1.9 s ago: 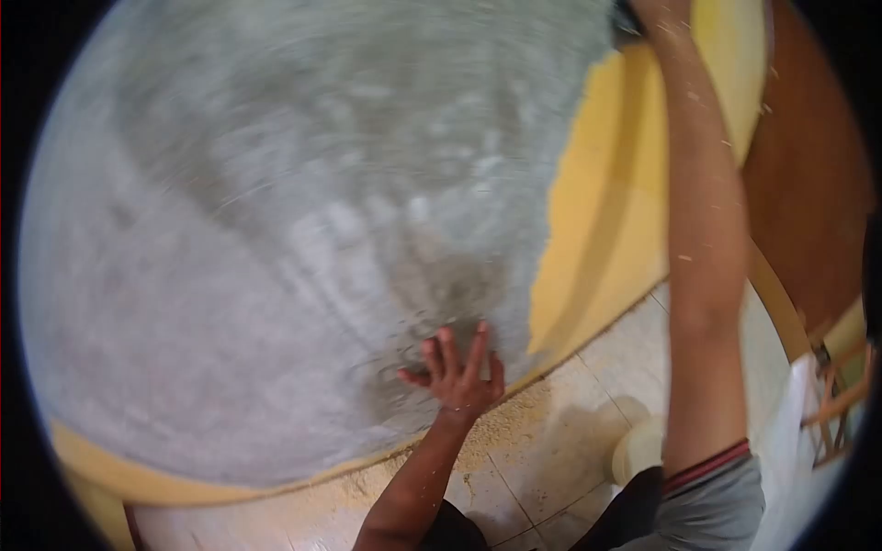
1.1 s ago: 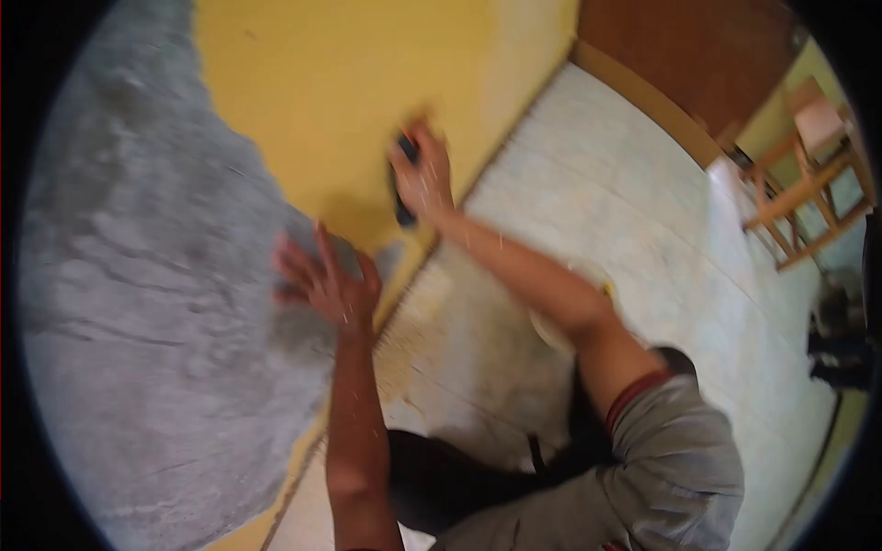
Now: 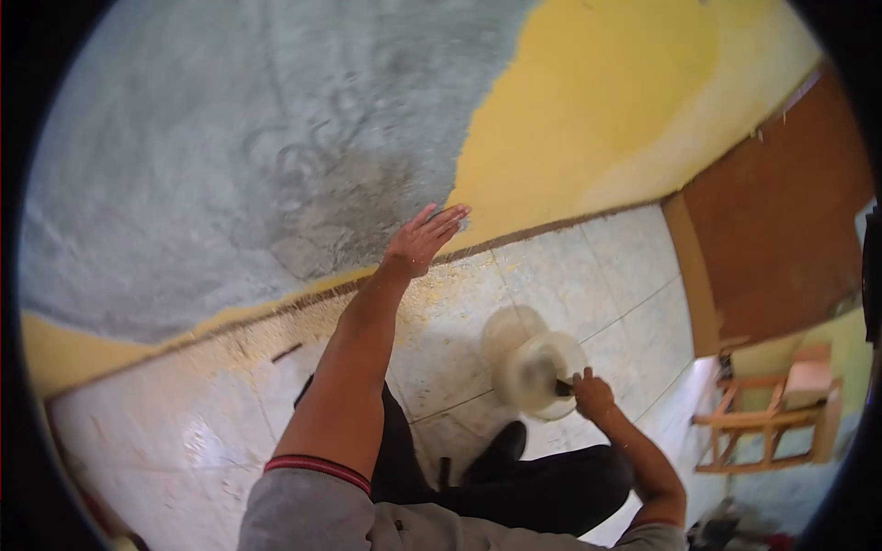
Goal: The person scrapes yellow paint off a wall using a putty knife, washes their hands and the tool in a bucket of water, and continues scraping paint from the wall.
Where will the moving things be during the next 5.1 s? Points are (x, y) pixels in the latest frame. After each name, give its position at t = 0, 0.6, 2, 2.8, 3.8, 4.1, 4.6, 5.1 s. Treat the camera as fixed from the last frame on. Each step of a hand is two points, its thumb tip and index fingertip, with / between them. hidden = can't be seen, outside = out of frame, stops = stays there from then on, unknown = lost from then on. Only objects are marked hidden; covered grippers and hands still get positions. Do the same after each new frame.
putty knife with yellow handle: (566, 388) (583, 312) (478, 230) (482, 221) (476, 228) (486, 208) (477, 217) (483, 203)
left hand: (431, 245)/(458, 224) (430, 244)/(456, 219) (444, 200)/(393, 130) (417, 204)/(392, 131) (416, 202)/(391, 128) (422, 196)/(395, 125) (418, 199)/(393, 128) (427, 197)/(396, 127)
right hand: (577, 395)/(580, 385) (611, 324)/(611, 323) (460, 258)/(476, 237) (464, 251)/(476, 229) (460, 259)/(476, 232) (465, 242)/(481, 216) (459, 249)/(476, 224) (460, 237)/(477, 211)

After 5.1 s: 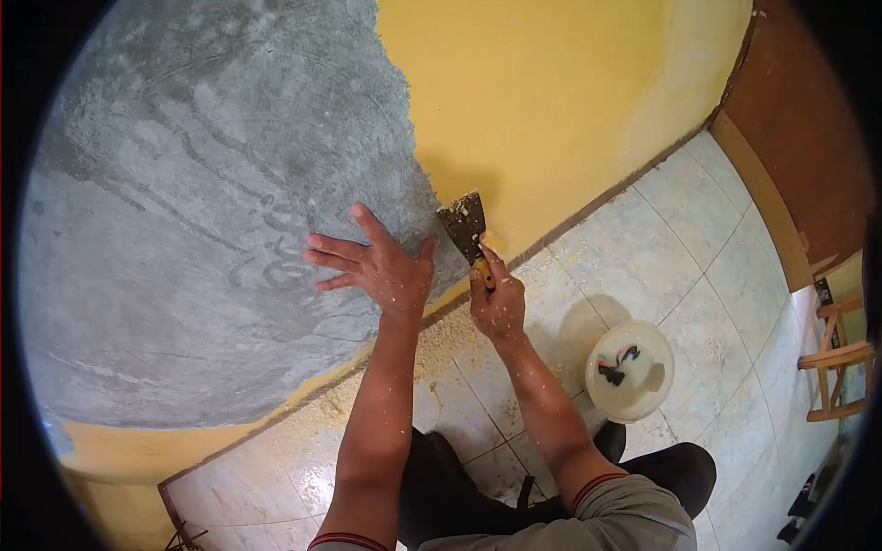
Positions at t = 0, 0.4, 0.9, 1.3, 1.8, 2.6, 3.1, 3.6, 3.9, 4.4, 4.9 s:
putty knife with yellow handle: (470, 238) (460, 199) (470, 251) (462, 235) (459, 240) (458, 256) (453, 231) (458, 253) (461, 249) (450, 235) (441, 249)
right hand: (475, 271)/(484, 238) (473, 245)/(483, 202) (475, 278)/(481, 244) (472, 269)/(478, 232) (469, 271)/(476, 232) (468, 282)/(474, 248) (463, 266)/(470, 227) (465, 279)/(471, 245) (470, 279)/(474, 245) (459, 267)/(465, 226) (451, 282)/(457, 244)

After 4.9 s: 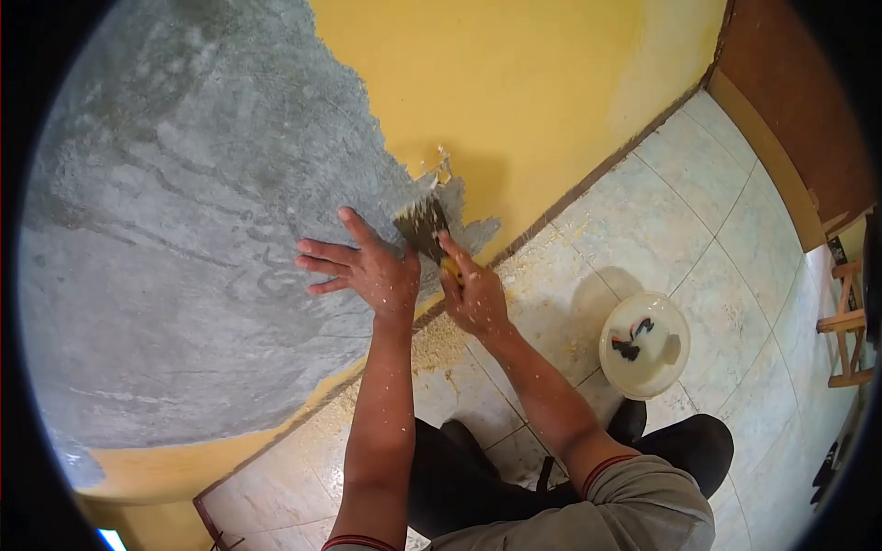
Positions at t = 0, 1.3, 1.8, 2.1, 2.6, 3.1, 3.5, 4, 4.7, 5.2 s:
putty knife with yellow handle: (431, 238) (429, 218) (426, 214) (429, 225) (414, 203) (429, 229) (422, 203) (418, 210) (413, 222) (402, 194)
right hand: (445, 271)/(447, 231) (444, 260)/(444, 218) (442, 254)/(441, 211) (446, 263)/(445, 224) (432, 248)/(433, 202) (444, 267)/(445, 225) (439, 243)/(437, 196) (440, 247)/(437, 199) (435, 258)/(434, 209) (423, 230)/(420, 179)

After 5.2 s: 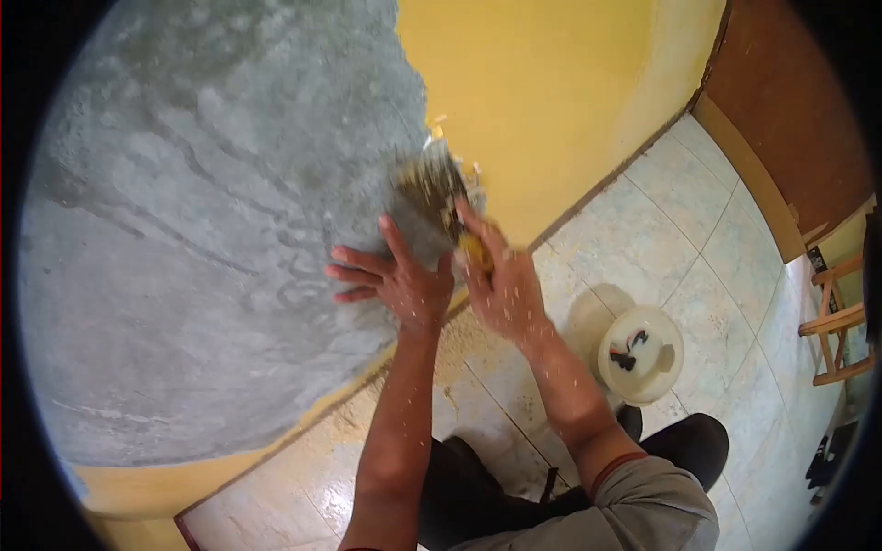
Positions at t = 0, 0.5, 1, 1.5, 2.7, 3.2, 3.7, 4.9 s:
putty knife with yellow handle: (444, 207) (433, 205) (441, 228) (443, 178) (439, 197) (422, 77) outside (429, 136)
left hand: (443, 244)/(379, 209) (434, 257)/(368, 232) (438, 252)/(362, 229) (446, 251)/(366, 233) (452, 248)/(369, 230) (455, 253)/(370, 231) (460, 251)/(369, 230) (471, 249)/(371, 230)
right hand: (463, 244)/(463, 194) (454, 255)/(457, 202) (455, 265)/(456, 219) (468, 234)/(466, 174) (466, 239)/(465, 184) (461, 145)/(457, 76) (433, 40)/outside (461, 208)/(457, 140)

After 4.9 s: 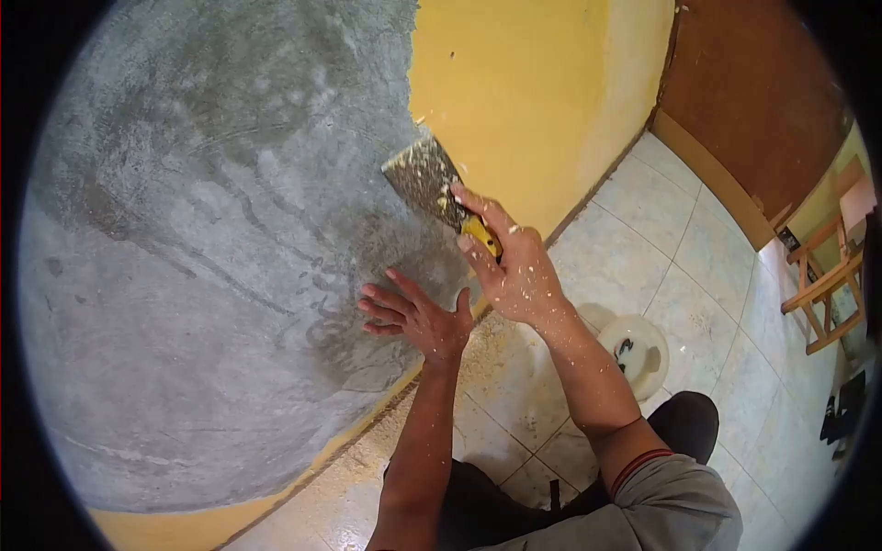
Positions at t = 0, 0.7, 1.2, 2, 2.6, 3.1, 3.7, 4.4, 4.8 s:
putty knife with yellow handle: (437, 193) (429, 177) (442, 197) (434, 124) (511, 321) (533, 263) (591, 308) (602, 271) (618, 225)
left hand: (468, 283)/(384, 273) (472, 281)/(384, 273) (475, 286)/(386, 273) (477, 285)/(389, 271) (475, 244)/(464, 179) (442, 315)/(433, 251) (349, 116)/outside (326, 130)/outside (324, 132)/(170, 1)
right hand: (465, 247)/(459, 195) (464, 226)/(456, 177) (474, 233)/(466, 183) (467, 171)/(460, 115) (507, 344)/(513, 325) (542, 286)/(545, 274) (615, 319)/(606, 295) (625, 291)/(617, 283) (631, 252)/(630, 242)

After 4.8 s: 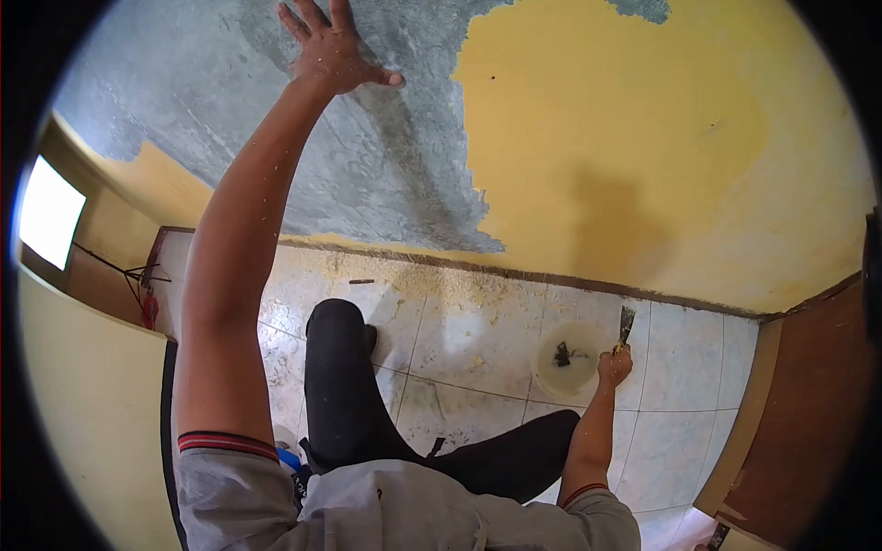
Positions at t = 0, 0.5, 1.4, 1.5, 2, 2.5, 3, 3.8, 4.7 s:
putty knife with yellow handle: (624, 329) (615, 357) (577, 368) (589, 359) (494, 164) (491, 226) (491, 221) (487, 213) (494, 194)
right hand: (608, 356)/(616, 350) (605, 349)/(620, 348) (586, 372)/(595, 370) (599, 363)/(612, 366) (486, 188)/(488, 190) (485, 246)/(488, 250) (484, 240)/(486, 243) (479, 232)/(480, 239) (480, 215)/(482, 227)

